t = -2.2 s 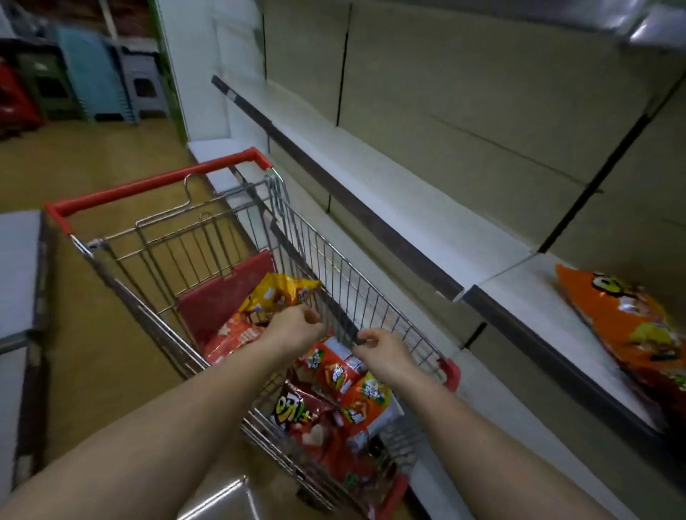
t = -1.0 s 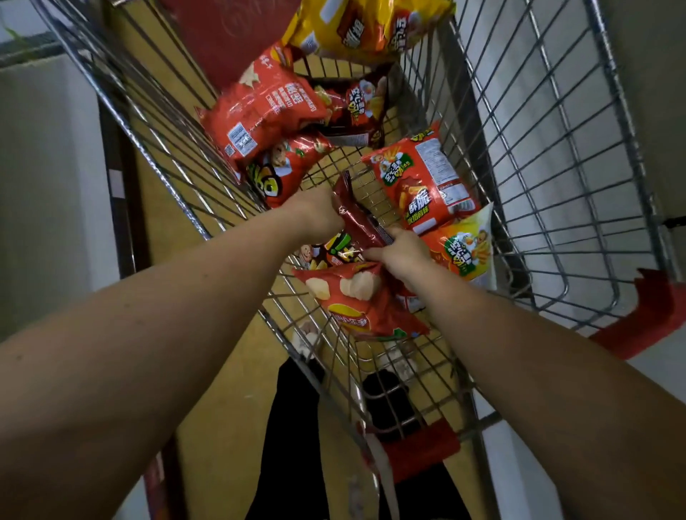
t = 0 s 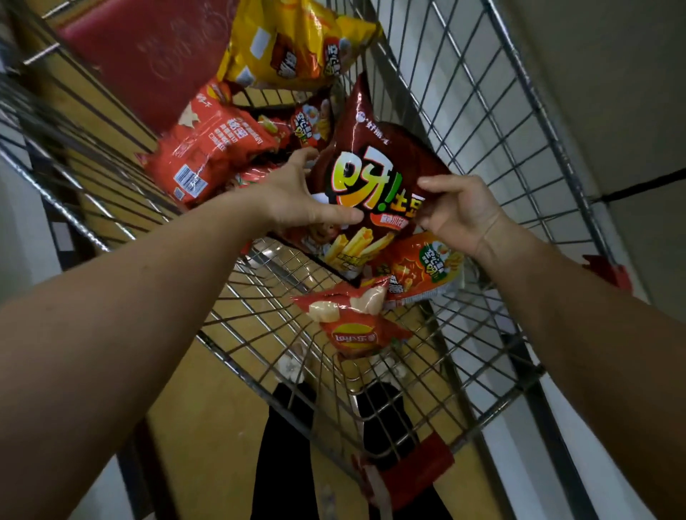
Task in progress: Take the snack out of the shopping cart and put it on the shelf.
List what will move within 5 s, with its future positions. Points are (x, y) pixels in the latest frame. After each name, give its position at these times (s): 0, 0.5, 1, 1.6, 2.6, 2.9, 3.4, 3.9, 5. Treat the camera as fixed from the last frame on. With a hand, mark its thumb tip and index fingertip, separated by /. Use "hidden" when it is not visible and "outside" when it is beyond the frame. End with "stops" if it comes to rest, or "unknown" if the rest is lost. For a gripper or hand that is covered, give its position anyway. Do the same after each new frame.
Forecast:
dark brown potato snack bag: (364, 193) (338, 238) (322, 237) (330, 243) (327, 206) (299, 134) hidden hidden hidden
orange and white potato snack bag: (418, 268) (409, 267) (405, 283) (426, 273) (416, 272) (414, 220) hidden hidden hidden
left hand: (360, 210)/(316, 155) (358, 228)/(318, 209) (336, 227)/(293, 218) (344, 237)/(301, 225) (341, 199)/(291, 175) (304, 113)/(254, 73) unknown
right hand: (408, 190)/(396, 175) (410, 259)/(398, 230) (417, 275)/(409, 267) (414, 267)/(430, 279) (397, 264)/(419, 256) (396, 219)/(429, 194) unknown

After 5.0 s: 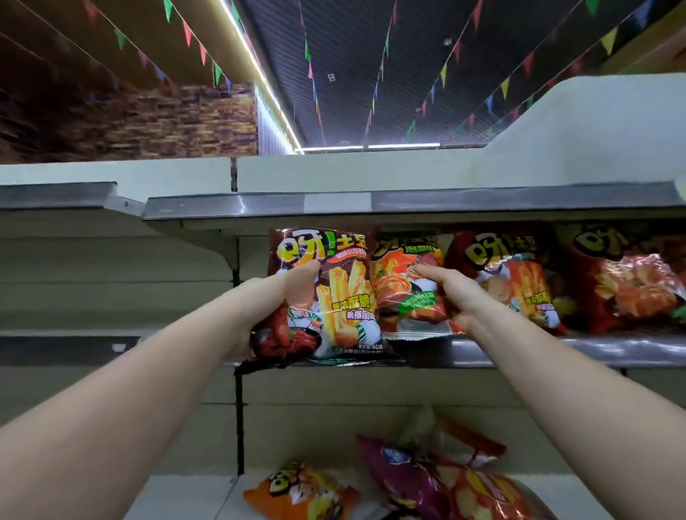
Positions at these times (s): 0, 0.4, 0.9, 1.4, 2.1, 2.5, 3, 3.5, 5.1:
dark brown potato snack bag: (322, 298) (343, 277) (373, 285) (409, 280) (412, 279) (428, 282) hidden hidden hidden
left hand: (329, 270)/(320, 302) (352, 250)/(332, 281) (384, 262)/(344, 289) (414, 264)/(385, 277) (414, 267)/(361, 250) (329, 264)/(314, 256) (138, 375)/(125, 360) outside outside
right hand: (407, 272)/(407, 279) (396, 270)/(397, 272) (401, 267)/(409, 261) (427, 261)/(436, 236) (429, 274)/(433, 238) (355, 279)/(343, 257) (212, 377)/(190, 353) outside outside

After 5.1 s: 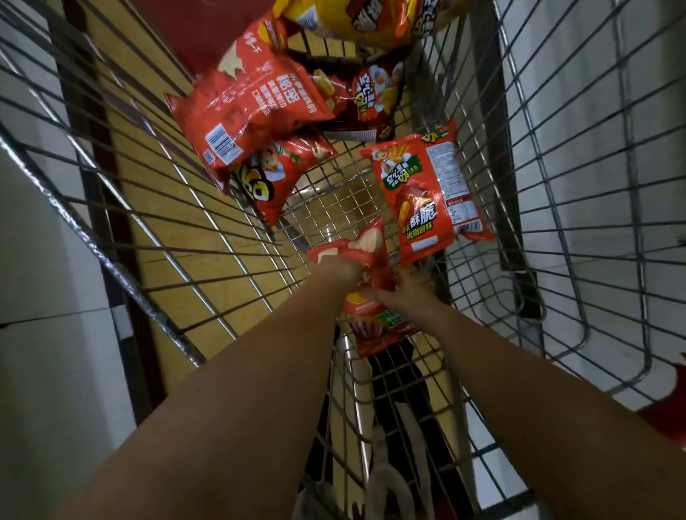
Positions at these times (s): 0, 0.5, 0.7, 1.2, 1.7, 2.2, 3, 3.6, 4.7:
red Lay's chip bag: (362, 284) (377, 235) (371, 233) (330, 228) (331, 217) (339, 219) outside hidden hidden
red tomato potato snack bag: (427, 195) (427, 195) (427, 195) (426, 186) (406, 205) (411, 215) (536, 6) hidden hidden
left hand: (364, 254)/(355, 259) (385, 220)/(342, 221) (383, 223)/(347, 222) (358, 222)/(319, 221) (357, 219)/(311, 216) (364, 215)/(316, 214) outside unknown
right hand: (354, 286)/(370, 266) (382, 231)/(383, 231) (404, 196)/(396, 208) (386, 216)/(437, 160) (406, 219)/(410, 195) (382, 219)/(433, 184) outside unknown

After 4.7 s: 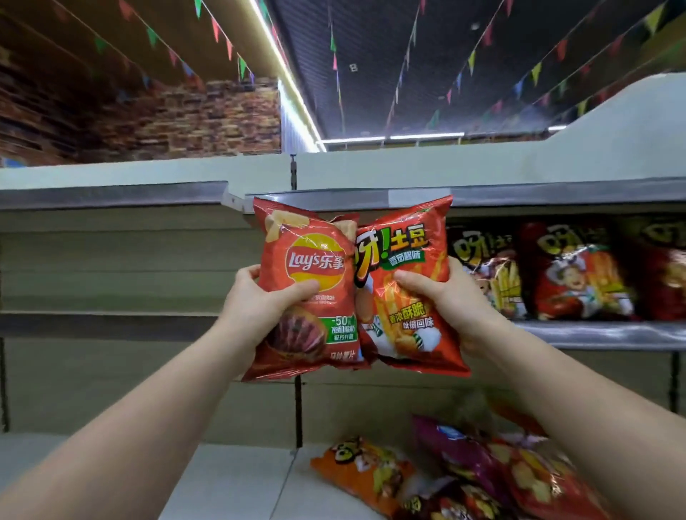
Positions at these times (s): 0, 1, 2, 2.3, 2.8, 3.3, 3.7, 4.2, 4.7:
red Lay's chip bag: (305, 289) (340, 274) (351, 268) (362, 266) (390, 265) (392, 265) (396, 261) hidden hidden
red tomato potato snack bag: (407, 287) (395, 267) (391, 263) (396, 261) (366, 241) (366, 241) (366, 241) hidden hidden
left hand: (330, 284)/(279, 266) (343, 256)/(332, 272) (351, 258)/(336, 267) (370, 252)/(352, 263) (395, 254)/(382, 256) (397, 256)/(357, 256) (301, 263)/(292, 256) (111, 356)/(96, 345) outside
right hand: (390, 276)/(411, 260) (377, 251)/(377, 263) (386, 259)/(388, 258) (396, 243)/(393, 247) (408, 263)/(407, 261) (405, 259)/(402, 257) (330, 266)/(331, 248) (167, 356)/(158, 329) outside

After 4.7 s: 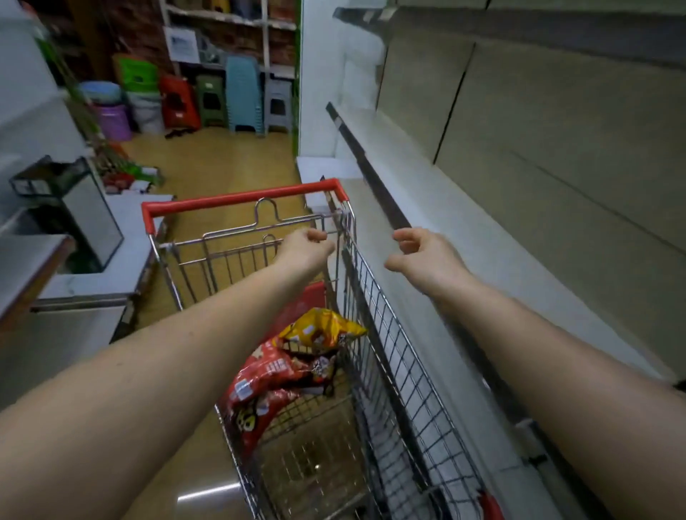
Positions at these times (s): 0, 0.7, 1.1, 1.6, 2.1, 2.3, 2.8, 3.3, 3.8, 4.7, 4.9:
yellow potato snack bag: (318, 329) (321, 319) (332, 331) (334, 358) (334, 363) (328, 362) (279, 363) (271, 359) (271, 363) (280, 394) (288, 385)
dark brown potato snack bag: (315, 371) (315, 371) (315, 371) (315, 371) (315, 371) (315, 371) (315, 371) (310, 366) (320, 372) (331, 418) (331, 420)
left hand: (332, 238)/(330, 234) (311, 322)/(300, 311) (322, 337)/(316, 319) (316, 401)/(329, 365) (311, 355)/(305, 360) (320, 343)/(308, 353) (291, 352)/(277, 356) (286, 344)/(259, 351) (283, 350)/(251, 350) (300, 376)/(267, 371) (300, 376)/(273, 368)
right hand: (384, 256)/(388, 228) (323, 333)/(332, 321) (333, 336)/(336, 340) (329, 352)/(332, 371) (327, 354)/(333, 367) (330, 356)/(329, 363) (319, 373)/(318, 383) (312, 366)/(318, 357) (304, 385)/(307, 351) (348, 444)/(346, 434) (348, 401)/(341, 433)

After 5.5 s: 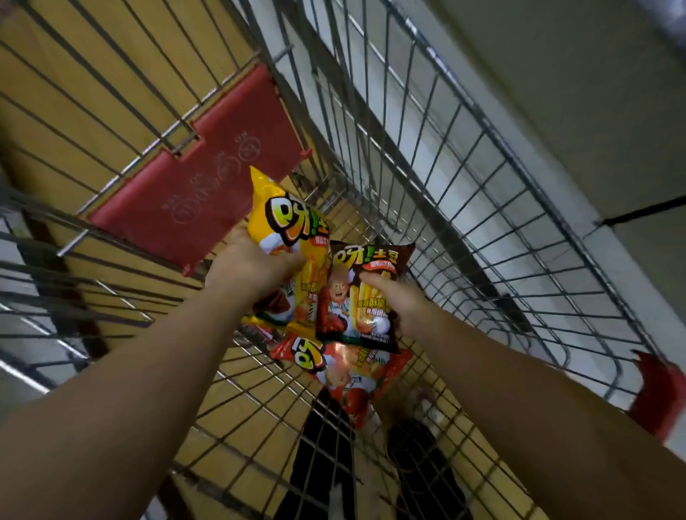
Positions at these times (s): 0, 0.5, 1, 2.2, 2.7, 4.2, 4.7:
yellow potato snack bag: (287, 257) (252, 250) hidden hidden hidden hidden hidden
dark brown potato snack bag: (361, 295) (396, 293) hidden hidden hidden hidden hidden
left hand: (301, 247)/(248, 235) (279, 241)/(167, 213) unknown
right hand: (345, 269)/(367, 283) (368, 277)/(410, 245) unknown

